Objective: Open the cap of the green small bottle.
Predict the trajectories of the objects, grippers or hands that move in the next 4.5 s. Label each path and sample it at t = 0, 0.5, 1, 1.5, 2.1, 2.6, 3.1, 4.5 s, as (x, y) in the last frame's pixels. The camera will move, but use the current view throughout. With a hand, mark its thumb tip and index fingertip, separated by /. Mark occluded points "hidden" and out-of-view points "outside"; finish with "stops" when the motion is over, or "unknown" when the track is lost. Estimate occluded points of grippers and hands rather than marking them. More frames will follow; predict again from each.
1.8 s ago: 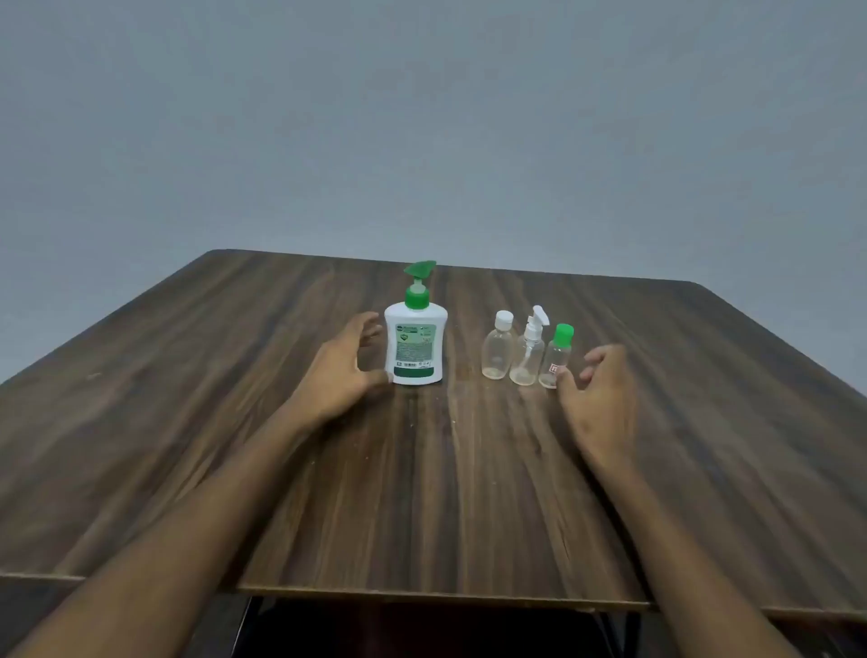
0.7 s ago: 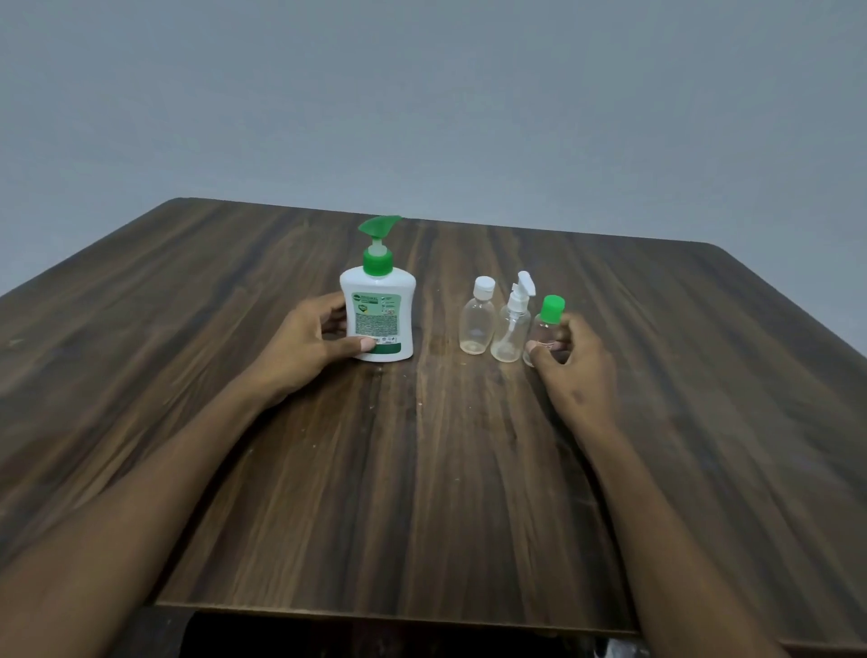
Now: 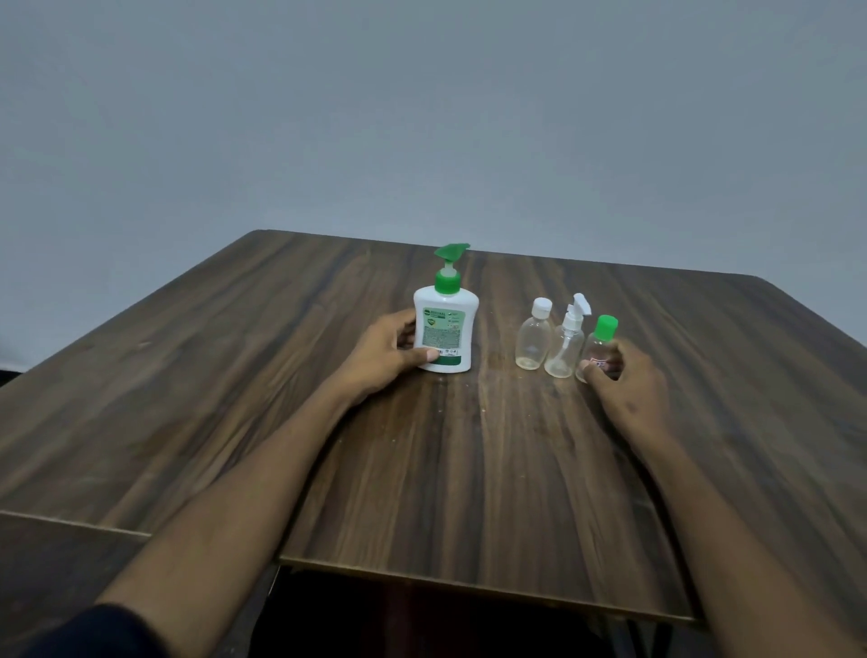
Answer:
small clear bottle with red and white sticker: (595, 357) (610, 358) (553, 411) (501, 401) stops
green bottle cap: (606, 326) (624, 328) (558, 371) (508, 366) stops
left hand: (431, 356)/(438, 325) (411, 361)/(419, 329) (437, 358)/(423, 324) (518, 390)/(516, 376) (503, 400)/(502, 385) (503, 398)/(502, 388) (505, 396)/(507, 387) (513, 396)/(514, 384)
right hand: (586, 366)/(591, 353) (596, 368)/(603, 358) (538, 422)/(548, 402) (520, 400)/(534, 360) (496, 361)/(521, 365) (493, 378)/(500, 348) (505, 384)/(501, 350) (514, 386)/(501, 356)

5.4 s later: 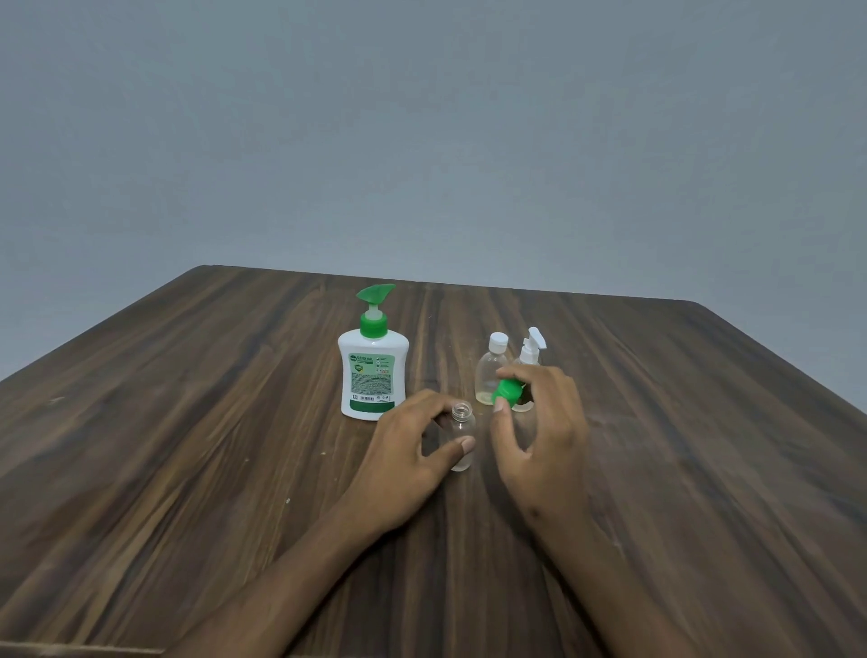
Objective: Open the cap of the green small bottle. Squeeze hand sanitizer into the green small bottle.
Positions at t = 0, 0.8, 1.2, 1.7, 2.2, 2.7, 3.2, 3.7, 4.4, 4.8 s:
small clear bottle with red and white sticker: (461, 437) (435, 428) (361, 386) (277, 313) (333, 341) (332, 338) (323, 327) (322, 324) stops
green bottle cap: (509, 391) (565, 452) (564, 449) (563, 446) (563, 446) (563, 446) (563, 446) hidden hidden hidden
left hand: (471, 436)/(467, 416) (450, 424)/(441, 416) (375, 382)/(368, 374) (292, 313)/(286, 304) (352, 345)/(343, 326) (351, 343)/(342, 324) (341, 327)/(331, 294) (342, 327)/(324, 309) (339, 320)/(328, 295) (337, 322)/(328, 296)
right hand: (501, 405)/(502, 379) (564, 458)/(566, 453) (529, 400)/(529, 386) (345, 281)/(383, 299) (356, 289)/(383, 288) (380, 300)/(338, 290) (373, 238)/(365, 260) (388, 272)/(378, 281) (379, 281)/(379, 290) (381, 278)/(380, 289)

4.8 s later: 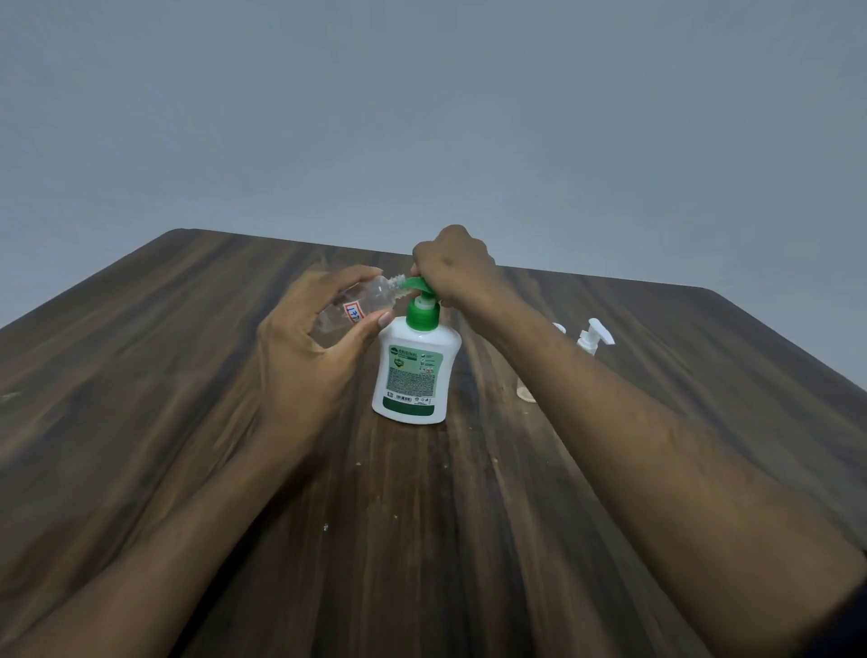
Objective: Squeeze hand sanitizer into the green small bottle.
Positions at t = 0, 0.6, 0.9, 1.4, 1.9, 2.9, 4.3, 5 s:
left hand: (380, 310)/(368, 276) (381, 310)/(376, 278) (361, 308)/(374, 287) (368, 316)/(367, 286) (372, 319)/(367, 289) (377, 321)/(370, 291) (372, 316)/(368, 288) (372, 311)/(370, 282)

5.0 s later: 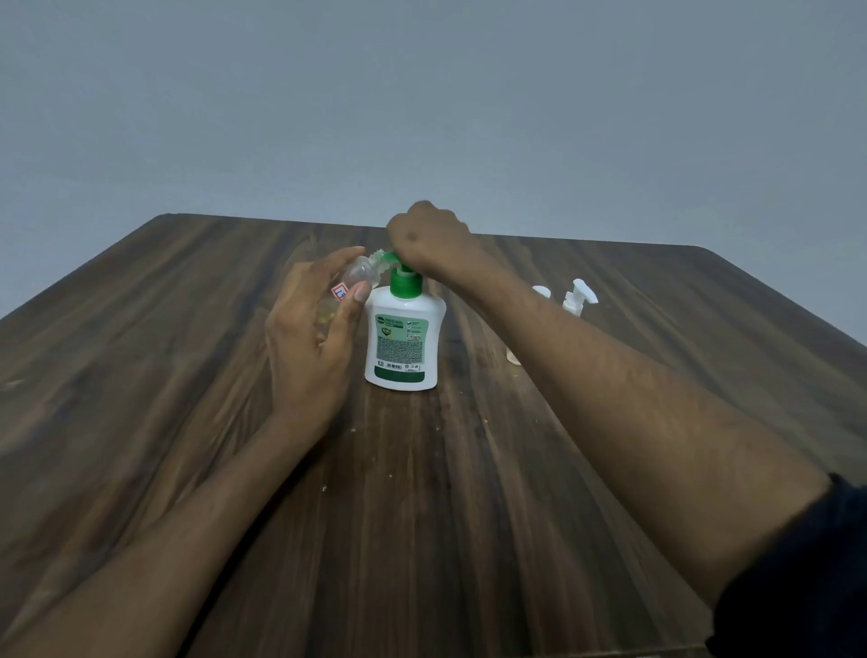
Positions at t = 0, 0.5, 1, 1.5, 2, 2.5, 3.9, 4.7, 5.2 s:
left hand: (355, 281)/(351, 252) (352, 317)/(349, 276) (355, 294)/(354, 277) (344, 284)/(348, 251) (346, 299)/(348, 258) (354, 301)/(348, 254) (360, 310)/(343, 263) (349, 307)/(341, 260) (347, 309)/(341, 261)

